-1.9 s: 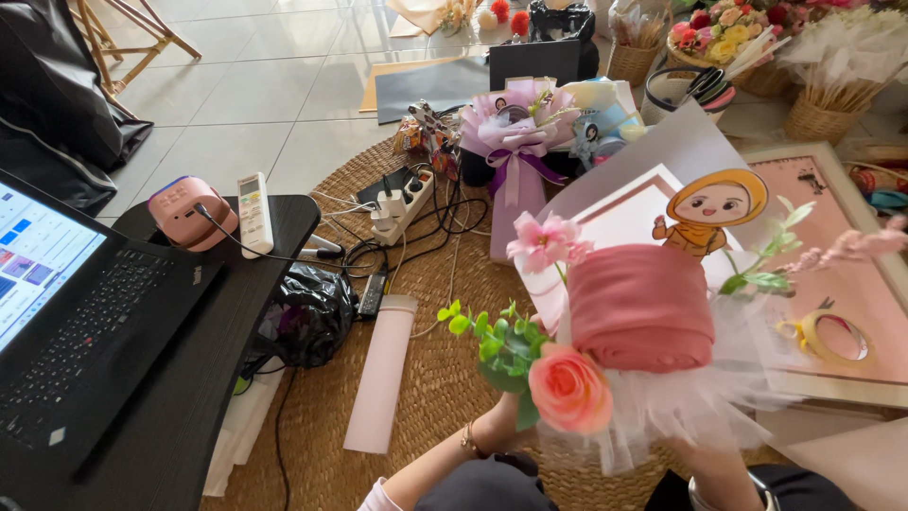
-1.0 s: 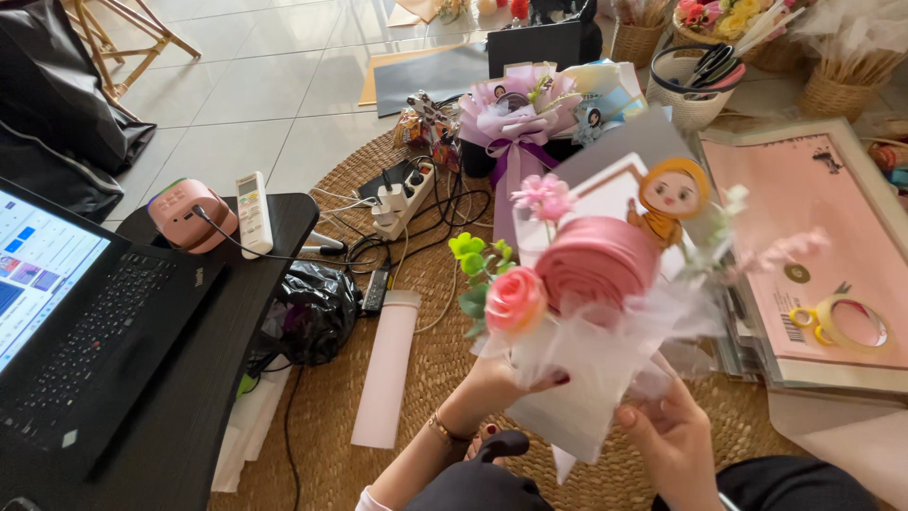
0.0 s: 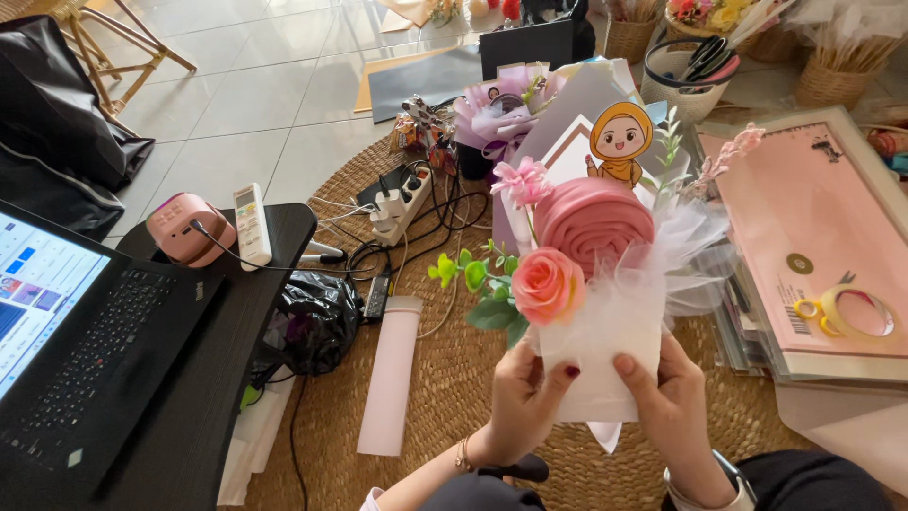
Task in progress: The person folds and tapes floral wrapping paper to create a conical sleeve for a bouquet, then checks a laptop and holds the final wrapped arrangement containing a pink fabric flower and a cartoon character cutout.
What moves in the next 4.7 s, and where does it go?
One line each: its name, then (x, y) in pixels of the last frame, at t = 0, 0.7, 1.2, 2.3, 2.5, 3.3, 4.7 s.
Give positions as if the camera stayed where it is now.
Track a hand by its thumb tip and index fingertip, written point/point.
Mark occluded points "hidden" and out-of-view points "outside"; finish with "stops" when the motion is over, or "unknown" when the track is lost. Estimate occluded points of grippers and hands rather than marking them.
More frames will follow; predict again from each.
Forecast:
pink fabric flower arrangement with cartoon cutout on white base: (599, 281) (632, 286) (612, 323) (649, 353) stops
pale pink wrapping paper sleeve with gold stripe and translucent border: (567, 168) (575, 177) (545, 315) (545, 386) (549, 381) (554, 410) (573, 472)
left hand: (575, 372)/(566, 332) (562, 355)/(552, 334) (540, 352)/(552, 346) (535, 395)/(521, 386) (543, 405)/(531, 395) (532, 375)/(533, 379) (525, 392)/(525, 407)
right hand: (621, 366)/(622, 338) (655, 360)/(644, 327) (610, 401)/(603, 359) (589, 378)/(594, 357) (571, 366)/(575, 334) (560, 400)/(548, 343) (536, 405)/(539, 404)

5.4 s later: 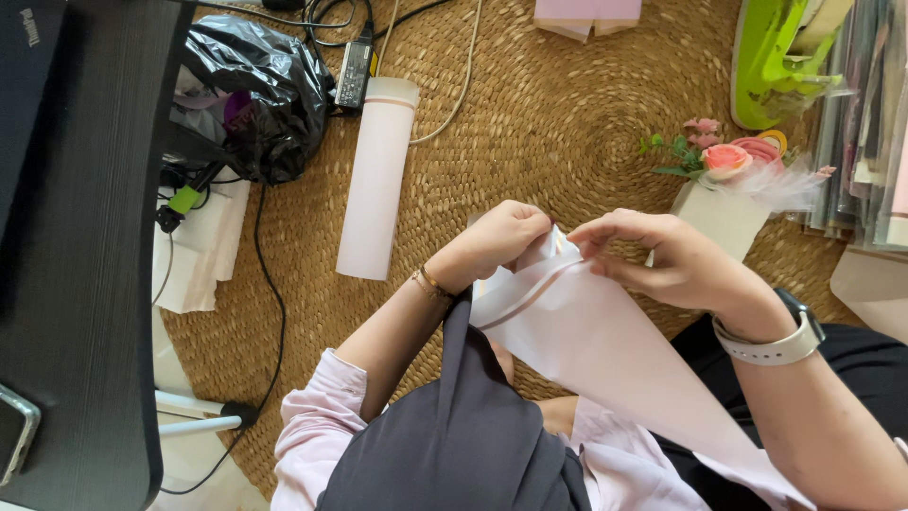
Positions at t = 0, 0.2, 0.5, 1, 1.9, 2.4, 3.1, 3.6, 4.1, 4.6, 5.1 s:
pale pink wrapping paper sleeve with gold stripe and translucent border: (596, 334) (588, 323) (560, 277) (561, 254) (541, 244) (511, 243) (538, 205) (533, 207) (517, 203) (517, 211) (510, 214)
left hand: (545, 236)/(530, 249) (533, 228)/(530, 245) (511, 191)/(517, 212) (574, 215)/(574, 230) (493, 311)/(481, 305) (414, 223)/(426, 211) (543, 298)/(558, 250) (547, 284)/(553, 273) (526, 220)/(522, 225) (520, 230)/(501, 239) (449, 236)/(408, 216)
right hand: (600, 272)/(573, 248) (592, 271)/(573, 252) (601, 264)/(585, 241) (597, 228)/(594, 190) (589, 274)/(623, 232) (570, 312)/(585, 322) (588, 257)/(605, 260) (591, 260)/(598, 261) (515, 268)/(534, 263) (537, 275)/(544, 238) (537, 274)/(549, 229)

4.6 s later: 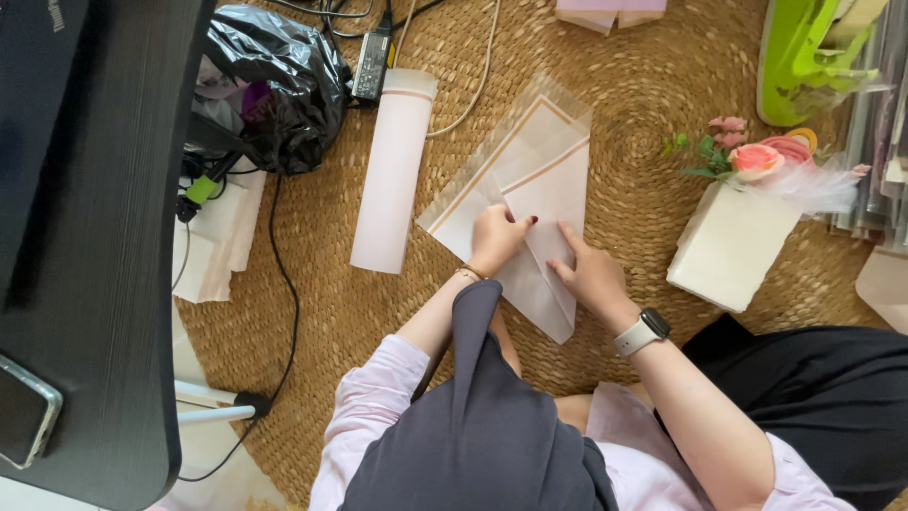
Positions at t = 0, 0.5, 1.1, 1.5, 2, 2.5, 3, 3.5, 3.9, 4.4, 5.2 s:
pale pink wrapping paper sleeve with gold stripe and translucent border: (532, 206) (526, 208) (549, 209) (552, 207) (553, 198) (553, 201) (552, 200) stops
left hand: (535, 225)/(516, 233) (463, 230)/(422, 209) (544, 185)/(530, 151) (577, 175)/(554, 143) (560, 216)/(559, 186) (582, 248)/(567, 195) (579, 244)/(559, 189) (579, 240)/(571, 197) (578, 240)/(570, 196) (583, 245)/(570, 200) (556, 268)/(578, 178)
right hand: (551, 270)/(560, 233) (552, 269)/(565, 224) (562, 270)/(568, 237) (581, 228)/(577, 259) (567, 222)/(570, 224) (574, 218)/(583, 220) (588, 209)/(589, 205) (585, 203)/(585, 206) (581, 200)/(585, 205) (580, 178)/(595, 192) (583, 174)/(594, 197)

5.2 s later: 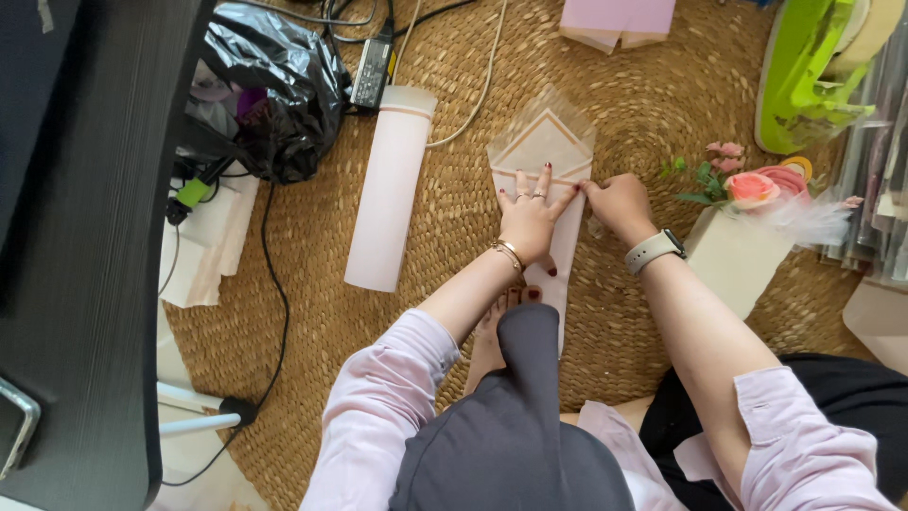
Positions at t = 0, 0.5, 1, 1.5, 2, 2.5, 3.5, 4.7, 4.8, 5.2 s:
pale pink wrapping paper sleeve with gold stripe and translucent border: (545, 210) (543, 205) (541, 204) (540, 203) (540, 204) (538, 203) (536, 204) (587, 195) (622, 180) (739, 214)
left hand: (551, 283)/(577, 194) (538, 277)/(579, 188) (543, 284)/(577, 188) (538, 268)/(580, 189) (542, 284)/(573, 192) (536, 241)/(575, 193) (533, 235)/(572, 185) (583, 179)/(574, 172) (608, 182)/(595, 178) (684, 193)/(685, 211)
right hand: (582, 189)/(592, 213) (591, 161)/(606, 133) (581, 173)/(587, 140) (575, 172)/(581, 138) (575, 173)/(578, 133) (571, 176)/(570, 136) (563, 155)/(576, 152) (642, 179)/(643, 181) (680, 193)/(682, 205) (788, 229)/(774, 233)

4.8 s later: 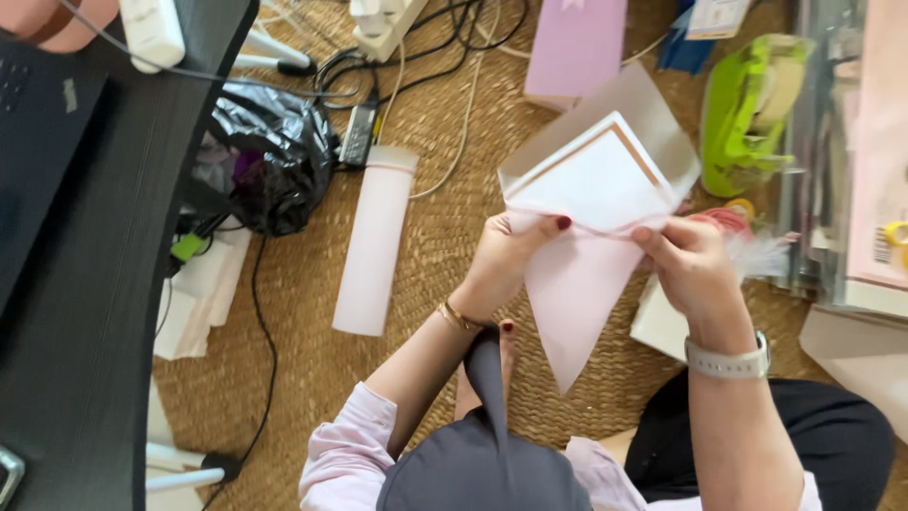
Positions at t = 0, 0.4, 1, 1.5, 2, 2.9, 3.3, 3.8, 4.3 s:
pink fabric flower arrangement with cartoon cutout on white base: (731, 244) (731, 244) (694, 260) (716, 214) (786, 270) (747, 263) (761, 269) (627, 247) (711, 255)
pale pink wrapping paper sleeve with gold stripe and translucent border: (589, 227) (690, 254) (761, 313) (694, 305) outside (844, 80) (828, 80) (671, 58) (733, 60)
left hand: (575, 229)/(564, 226) (641, 237)/(644, 252) (708, 317)/(648, 279) (689, 291)/(660, 243) (714, 371)/(726, 297) (648, 359)/(662, 311) (527, 364)/(532, 330) (614, 455)/(621, 430) (508, 439)/(512, 420)
right hand: (641, 236)/(643, 247) (734, 266)/(723, 270) (799, 317)/(787, 303) (721, 325)/(715, 323) outside (850, 214)/(850, 237) (709, 265)/(714, 284) outside (824, 378)/(846, 397)

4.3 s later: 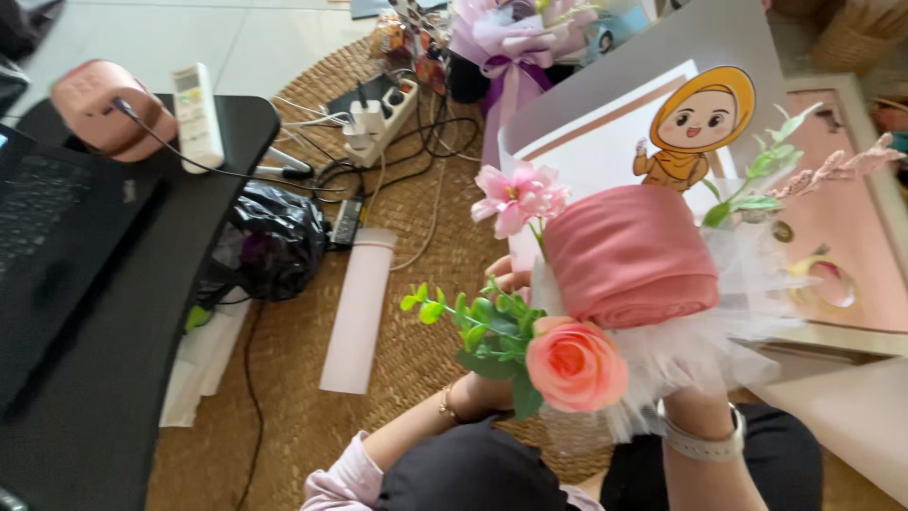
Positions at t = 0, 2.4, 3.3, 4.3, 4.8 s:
pink fabric flower arrangement with cartoon cutout on white base: (627, 301) (697, 369) (627, 322) (620, 276) (628, 271)
pale pink wrapping paper sleeve with gold stripe and translucent border: (610, 163) (644, 190) (613, 176) (613, 130) (615, 116)
left hand: (480, 479)/(482, 461) (589, 286)/(609, 272) (547, 327)/(573, 301) (502, 243)/(509, 214) (585, 244)/(580, 207)

